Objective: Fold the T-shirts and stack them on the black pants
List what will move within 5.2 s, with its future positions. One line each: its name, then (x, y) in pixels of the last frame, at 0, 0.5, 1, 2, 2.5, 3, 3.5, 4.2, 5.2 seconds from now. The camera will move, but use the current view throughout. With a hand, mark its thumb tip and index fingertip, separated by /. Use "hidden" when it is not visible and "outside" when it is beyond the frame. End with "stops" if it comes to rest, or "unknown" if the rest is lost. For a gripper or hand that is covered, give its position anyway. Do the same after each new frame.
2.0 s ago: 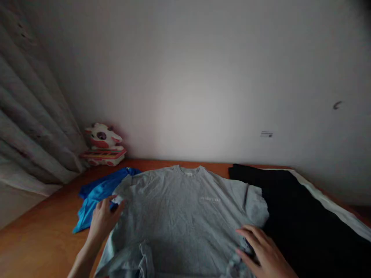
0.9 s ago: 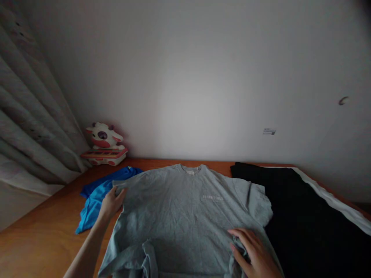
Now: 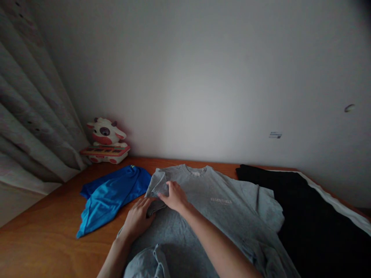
gray T-shirt: (197, 224) (198, 225) (199, 224) (202, 225) (204, 220) (206, 217) (205, 220) (209, 217) (204, 213)
left hand: (151, 211)/(157, 201) (148, 213)/(155, 205) (154, 210)/(155, 209) (158, 219)/(163, 200) (164, 191)/(168, 185) (174, 185)/(170, 176) (167, 205)/(171, 196) (191, 200)/(188, 188) (198, 195)/(195, 190)
right hand: (161, 195)/(166, 184) (175, 188)/(178, 181) (181, 188)/(177, 183) (170, 214)/(172, 200) (176, 209)/(177, 202) (176, 210)/(180, 196) (180, 211)/(184, 199) (242, 239)/(233, 226) (272, 197)/(272, 197)

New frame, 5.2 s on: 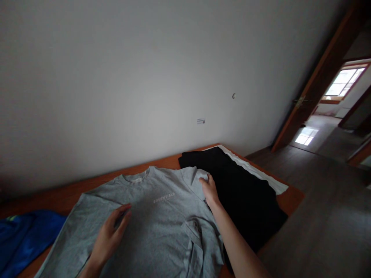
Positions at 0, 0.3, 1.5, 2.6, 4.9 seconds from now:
gray T-shirt: (142, 229) (142, 230) (136, 239) (138, 236) (136, 224)
left hand: (130, 214)/(130, 207) (125, 210)/(128, 207) (134, 213)/(137, 206) (132, 213)/(138, 205) unknown
right hand: (201, 178)/(201, 176) (206, 180)/(207, 178) (197, 230)/(186, 214) (169, 176)/(166, 176) (193, 217)/(187, 213)

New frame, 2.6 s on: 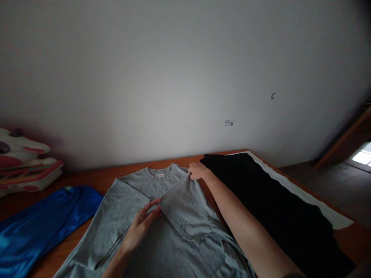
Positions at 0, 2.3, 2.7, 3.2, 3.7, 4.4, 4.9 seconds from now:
gray T-shirt: (159, 230) (159, 218) (158, 222) (156, 226) (159, 227) (157, 231) (157, 231)
right hand: (192, 177)/(188, 176) (216, 226)/(209, 221) (214, 226)/(209, 219) (203, 228)/(200, 227) (200, 202)/(194, 197) (182, 185)/(187, 175) (189, 178)/(187, 171)

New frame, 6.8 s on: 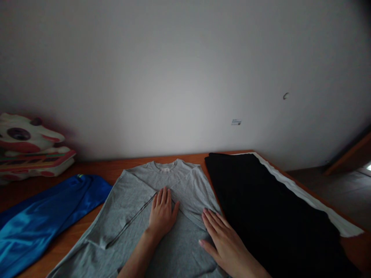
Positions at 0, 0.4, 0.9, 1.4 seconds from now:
left hand: (177, 203)/(170, 190) (177, 202)/(170, 191) (177, 203)/(171, 190) (141, 214)/(143, 198)
right hand: (201, 242)/(200, 215) (192, 213)/(191, 198) (188, 218)/(188, 201) (186, 215)/(188, 201)

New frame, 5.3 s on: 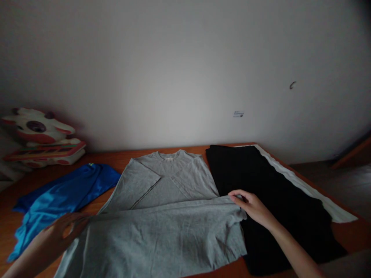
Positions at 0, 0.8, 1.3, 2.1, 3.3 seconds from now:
left hand: (86, 219)/(90, 216) (136, 221)/(135, 216) unknown
right hand: (230, 196)/(228, 196) (216, 208)/(215, 206) (214, 215)/(215, 212) (211, 216)/(206, 215) (197, 222)/(193, 221)

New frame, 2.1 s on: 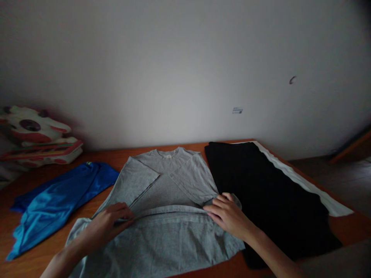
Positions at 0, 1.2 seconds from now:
left hand: (131, 220)/(131, 222) (150, 225)/(158, 223)
right hand: (209, 213)/(204, 212) (196, 218)/(192, 218)

